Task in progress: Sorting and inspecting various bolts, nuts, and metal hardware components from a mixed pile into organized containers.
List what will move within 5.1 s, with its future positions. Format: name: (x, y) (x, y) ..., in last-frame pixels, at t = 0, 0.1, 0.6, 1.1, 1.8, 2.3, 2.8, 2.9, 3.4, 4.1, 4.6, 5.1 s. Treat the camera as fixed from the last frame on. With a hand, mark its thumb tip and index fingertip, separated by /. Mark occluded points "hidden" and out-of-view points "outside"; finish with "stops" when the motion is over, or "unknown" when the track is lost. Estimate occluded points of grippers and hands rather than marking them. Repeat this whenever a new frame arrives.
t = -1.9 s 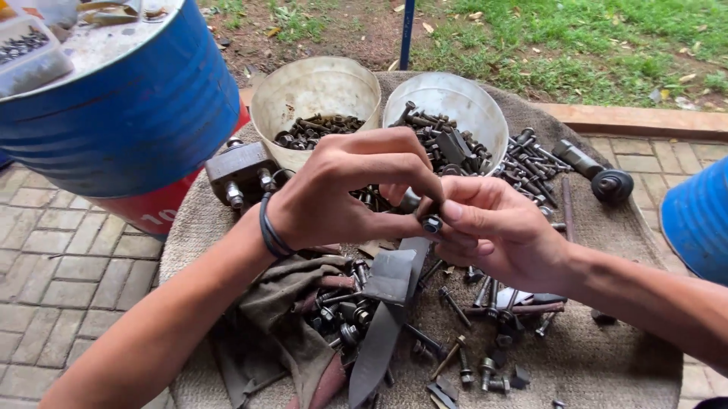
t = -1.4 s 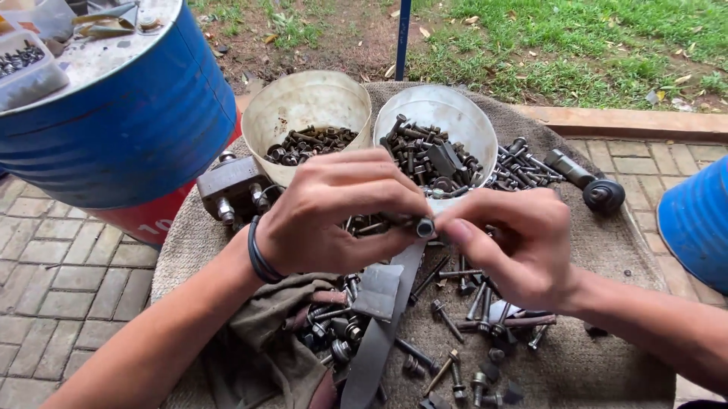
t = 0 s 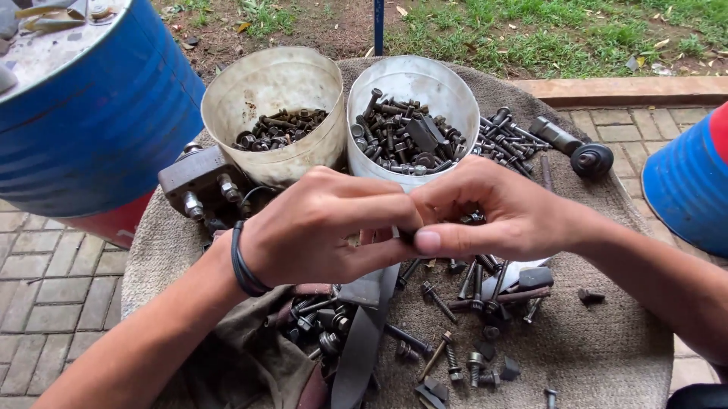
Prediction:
flanged hex bolt: (409, 234) (425, 232) (424, 230) (417, 237) (417, 232) (419, 230) (413, 220) (412, 219) (405, 219) stops
larger grey sandpaper square: (362, 289) (362, 289) (362, 289) (362, 289) (362, 289) (362, 289) (362, 289) (362, 289) (362, 289) (347, 271) stops
small dark sandpaper piece: (405, 222) (406, 222) (403, 221) hidden hidden hidden hidden hidden hidden (382, 206) stops
left hand: (411, 248)/(409, 237) (410, 244)/(417, 225) (405, 243)/(410, 224) (391, 238)/(400, 227) (397, 243)/(409, 227) (395, 238)/(410, 224) (392, 233)/(409, 216) (391, 231)/(407, 215) (391, 236)/(405, 216) (398, 237)/(403, 223) (397, 238)/(390, 213) (399, 243)/(391, 212)
right hand: (421, 248)/(446, 260) (429, 216)/(451, 245) (458, 345)/(495, 292) (415, 271)/(476, 253) (436, 318)/(470, 286) (438, 317)/(459, 289) (437, 264)/(479, 261) (446, 238)/(464, 241) (427, 217)/(426, 230) (428, 221)/(439, 213) (434, 217)/(441, 216) (428, 216)/(428, 223)

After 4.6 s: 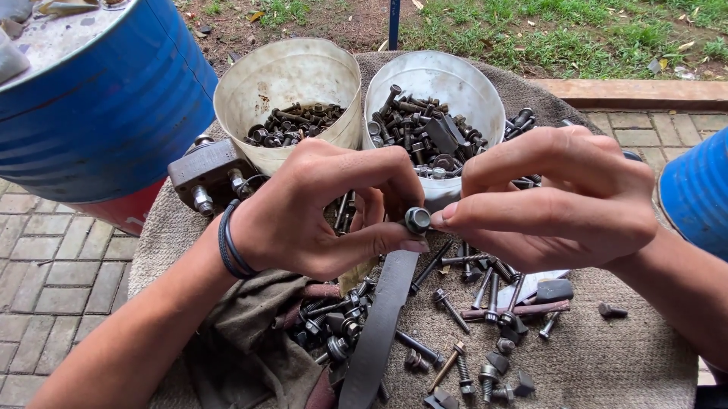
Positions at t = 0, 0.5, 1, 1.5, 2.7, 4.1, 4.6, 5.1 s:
flanged hex bolt: (417, 219) (416, 223) (419, 210) (427, 220) (411, 267) (410, 259) (417, 212) (417, 224)
larger grey sandpaper square: (356, 276) (355, 276) (353, 268) (352, 258) (360, 229) (327, 279) stops
small dark sandpaper piece: (395, 207) (392, 207) hidden hidden hidden hidden (393, 251) (405, 249)
left hand: (411, 244)/(404, 218) (413, 249)/(406, 217) (416, 243)/(403, 213) (412, 226)/(398, 216) (341, 231)/(311, 225) (345, 240)/(352, 228) (375, 256)/(381, 253) (392, 255)/(361, 250)
right hand: (450, 222)/(458, 222) (443, 221)/(444, 229) (445, 217)/(447, 213) (427, 218)/(420, 209) (440, 267)/(422, 269) (437, 263)/(413, 259) (428, 225)/(415, 214) (434, 229)/(416, 223)

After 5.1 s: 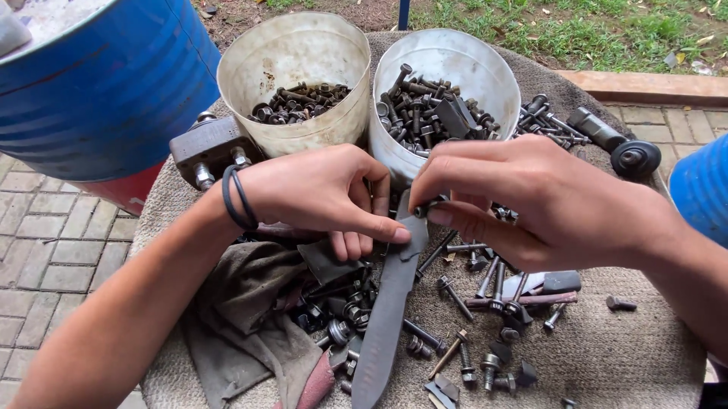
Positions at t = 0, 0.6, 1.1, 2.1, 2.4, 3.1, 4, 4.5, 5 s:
flanged hex bolt: (425, 209) (438, 241) (443, 190) hidden hidden (452, 232) (439, 225) (418, 251) (416, 259)
small dark sandpaper piece: (411, 236) (411, 239) (388, 223) (384, 247) (407, 258) (404, 258) (407, 250) (399, 260) (400, 260)
left hand: (398, 241)/(365, 236) (396, 235)/(376, 244) (373, 219)/(367, 217) (385, 248)/(417, 212) (405, 263)/(423, 227) (399, 249)/(377, 229) (394, 260)/(378, 237) (387, 257)/(382, 237) (390, 256)/(372, 261)
right hand: (443, 215)/(425, 207) (456, 247)/(438, 245) (445, 210)/(423, 181) (448, 253)/(408, 240) (471, 272)/(445, 251) (435, 261)/(437, 255) (447, 247)/(408, 227) (422, 264)/(412, 249) (435, 271)/(408, 253)

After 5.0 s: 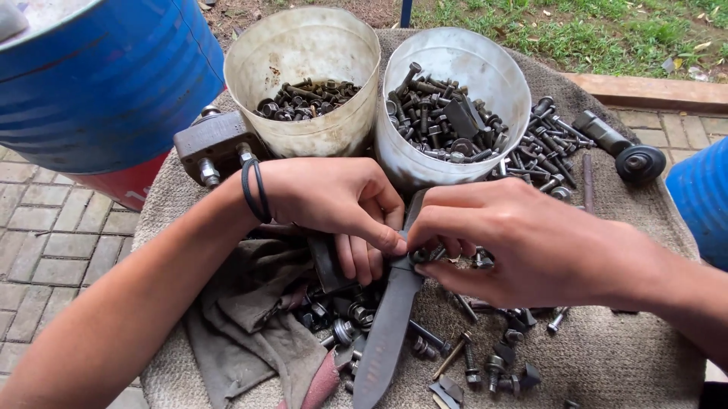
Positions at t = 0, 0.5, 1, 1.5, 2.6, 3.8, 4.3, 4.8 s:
flanged hex bolt: (421, 256) (423, 238) (426, 242) (424, 251) (423, 241) (428, 246) (417, 250) (414, 269)
right hand: (440, 267)/(413, 249) (433, 248)/(425, 233) (434, 252)/(418, 236) (429, 255)/(424, 247) (427, 252)/(418, 237) (436, 256)/(430, 241) (425, 258)/(422, 248) (422, 282)/(412, 263)

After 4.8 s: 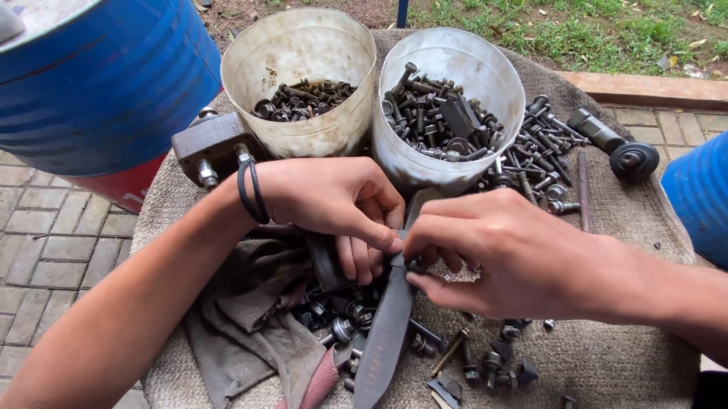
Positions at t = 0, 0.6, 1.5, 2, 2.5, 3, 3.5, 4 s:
flanged hex bolt: (414, 265) (416, 233) (416, 238) (422, 236) (424, 249) (418, 263) (422, 267) (424, 262)
right hand: (422, 278)/(412, 259) (425, 244)/(420, 231) (420, 245)/(418, 237) (430, 247)/(428, 234) (430, 259)/(414, 246) (427, 271)/(420, 263) (431, 281)/(426, 263) (433, 279)/(431, 264)

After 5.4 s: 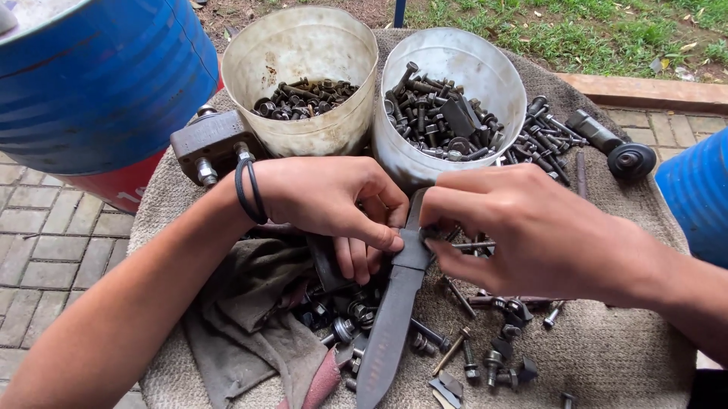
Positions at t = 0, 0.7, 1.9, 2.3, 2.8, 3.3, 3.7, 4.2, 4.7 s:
flanged hex bolt: (430, 233) (420, 247) (427, 269) (421, 241) (428, 238) (429, 245) (420, 236) (426, 247) (426, 250)
right hand: (440, 244)/(440, 231) (427, 256)/(427, 248) (437, 284)/(433, 266) (427, 250)/(429, 241) (435, 248)/(434, 237) (434, 255)/(438, 245) (423, 254)/(427, 249) (432, 260)/(433, 248) (433, 261)/(432, 250)

